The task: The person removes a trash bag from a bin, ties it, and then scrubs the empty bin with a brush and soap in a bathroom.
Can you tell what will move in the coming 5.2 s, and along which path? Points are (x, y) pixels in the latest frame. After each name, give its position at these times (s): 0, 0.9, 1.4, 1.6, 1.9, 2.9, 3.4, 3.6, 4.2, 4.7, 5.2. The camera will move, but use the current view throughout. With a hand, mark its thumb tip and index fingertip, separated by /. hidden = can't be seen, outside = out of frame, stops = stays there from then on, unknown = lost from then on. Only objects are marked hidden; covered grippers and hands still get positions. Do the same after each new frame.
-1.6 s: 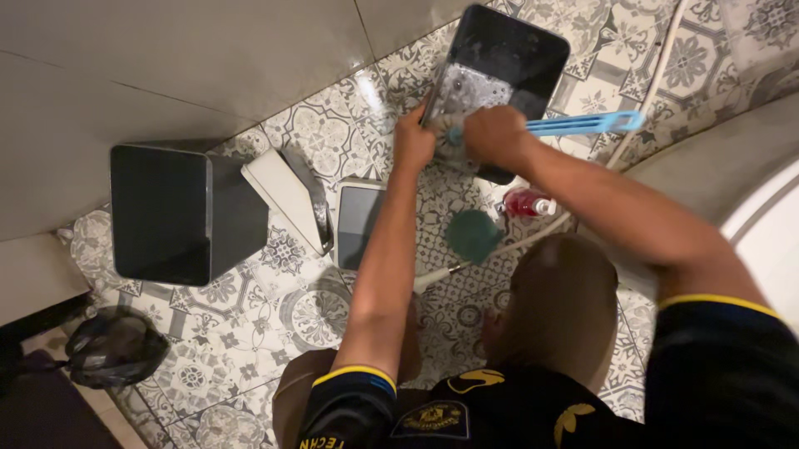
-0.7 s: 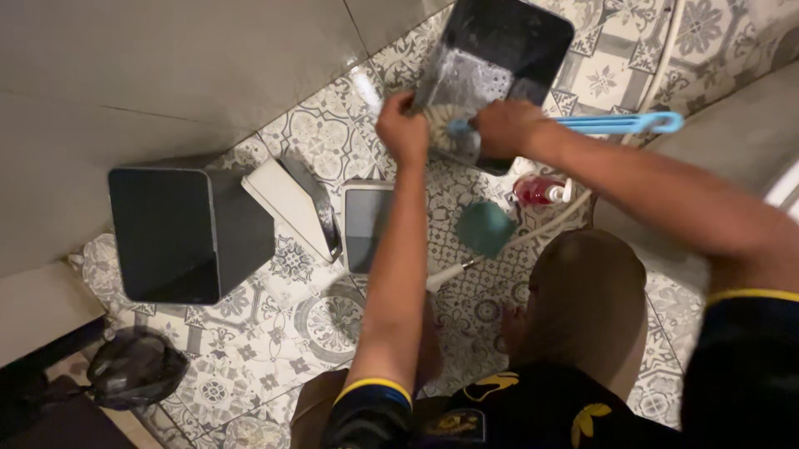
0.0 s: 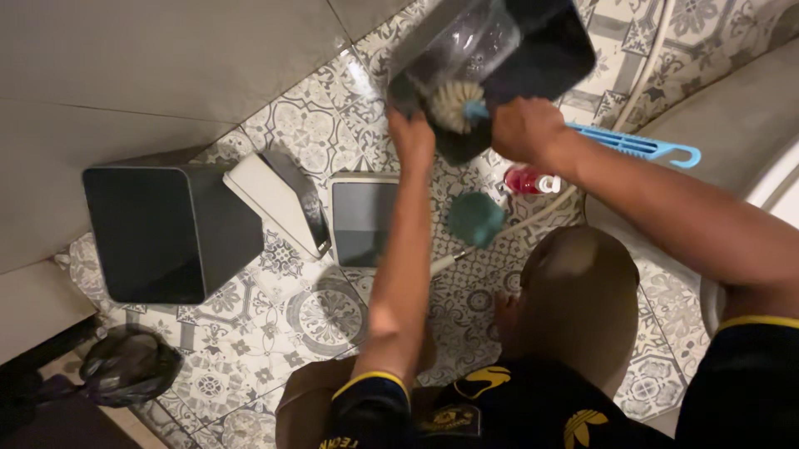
dark gray rectangular inner bin: (489, 60) (550, 28) (534, 31) (541, 47) (541, 54) (533, 60) (529, 68) (534, 56) (536, 55) (534, 53) (540, 57)
blue-handled toilet brush: (559, 130) (502, 135) (480, 173) (488, 152) (504, 136) (509, 190) (520, 169) (508, 192) (509, 161) (475, 168) (488, 167)
left hand: (417, 104)/(399, 81) (482, 51)/(463, 0) (467, 69)/(477, 13) (463, 69)/(507, 31) (457, 67)/(508, 27) (456, 89)/(453, 46) (451, 92)/(454, 51) (450, 94)/(456, 49) (453, 90)/(458, 44) (461, 88)/(457, 40) (468, 70)/(509, 25)
right hand: (504, 129)/(503, 125) (482, 111)/(490, 76) (474, 151)/(491, 117) (483, 118)/(495, 98) (494, 117)/(508, 97) (507, 162)/(539, 134) (514, 148)/(534, 124) (507, 163)/(532, 133) (507, 124)/(525, 107) (463, 135)/(479, 117) (490, 143)/(496, 120)

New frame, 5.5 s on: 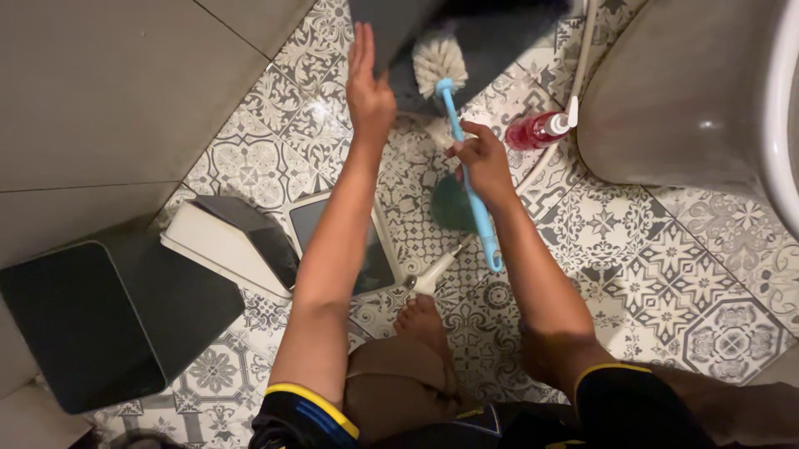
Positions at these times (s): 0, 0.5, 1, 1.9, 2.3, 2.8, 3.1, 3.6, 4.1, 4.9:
dark gray rectangular inner bin: (462, 42) (455, 60) (475, 55) (471, 58) (477, 51) (472, 58) (473, 57) (469, 35) (465, 66) (424, 85)
blue-handled toilet brush: (466, 156) (480, 154) (488, 156) (490, 152) (465, 182) (480, 162) (492, 139) (453, 107) (485, 125) (469, 87)
left hand: (379, 74)/(370, 28) (398, 105)/(378, 70) (471, 82)/(465, 21) (408, 82)/(429, 11) (411, 80)/(426, 9) (411, 78)/(421, 14) (411, 76)/(419, 12) (410, 71)/(419, 8) (370, 6)/(367, 7) (322, 48)/(327, 29)
right hand: (459, 142)/(464, 122) (469, 135)/(470, 116) (473, 150)/(483, 123) (472, 160)/(483, 133) (470, 160)/(486, 125) (471, 160)/(482, 126) (477, 137)/(493, 101) (420, 82)/(420, 47) (503, 157)/(485, 101) (450, 102)/(457, 91)

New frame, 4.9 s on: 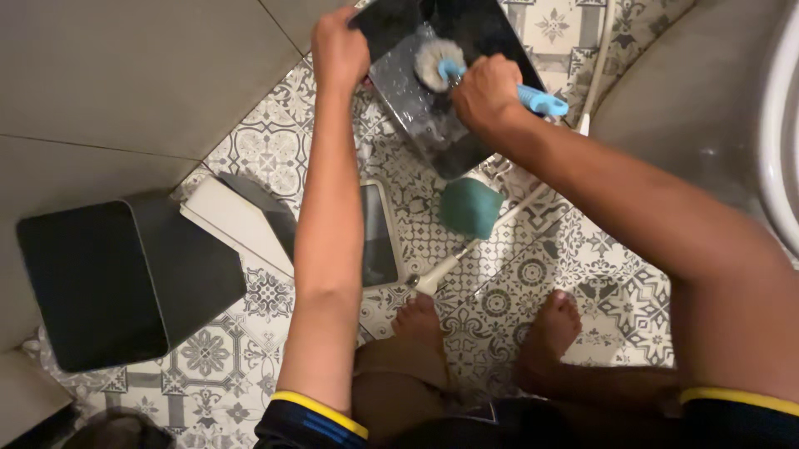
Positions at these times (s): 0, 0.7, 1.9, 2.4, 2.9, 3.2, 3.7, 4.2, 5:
dark gray rectangular inner bin: (447, 77) (449, 82) (471, 40) (482, 47) (466, 55) (486, 56) (482, 61) (479, 64) (473, 65)
blue-handled toilet brush: (489, 85) (476, 112) (532, 53) (510, 71) (502, 75) (511, 84) (498, 94) (512, 68) (533, 75)
left hand: (354, 28)/(360, 11) (350, 57)/(361, 34) (374, 39)/(370, 3) (386, 61)/(378, 39) (386, 41)/(380, 1) (395, 66)/(398, 37) (388, 69)/(392, 36) (381, 69)/(384, 37) (383, 60)/(387, 34)
right hand: (470, 97)/(477, 88) (457, 123)/(467, 123) (508, 66)/(514, 68) (492, 79)/(496, 80) (485, 83)/(490, 86) (485, 99)/(490, 97) (478, 103)/(483, 100) (477, 88)/(482, 85) (508, 81)/(508, 82)

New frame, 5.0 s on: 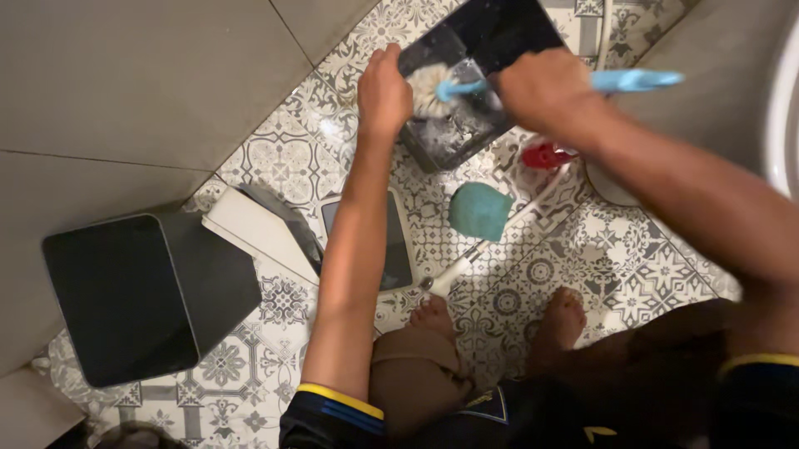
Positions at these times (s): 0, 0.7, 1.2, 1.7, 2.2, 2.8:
dark gray rectangular inner bin: (479, 77) (478, 71) (481, 68) (481, 65) (472, 69) (379, 78)
blue-handled toilet brush: (539, 86) (629, 40) (504, 87) (482, 107) (648, 38) (505, 104)
left hand: (392, 74)/(396, 49) (393, 77)/(395, 53) (392, 77)/(394, 54) (394, 78)/(396, 53) (384, 81)/(381, 62) (304, 109)/(312, 107)
right hand: (516, 92)/(515, 92) (597, 30)/(592, 22) (485, 94)/(489, 90) (463, 107)/(464, 104) (625, 37)/(628, 23) (509, 112)/(510, 90)

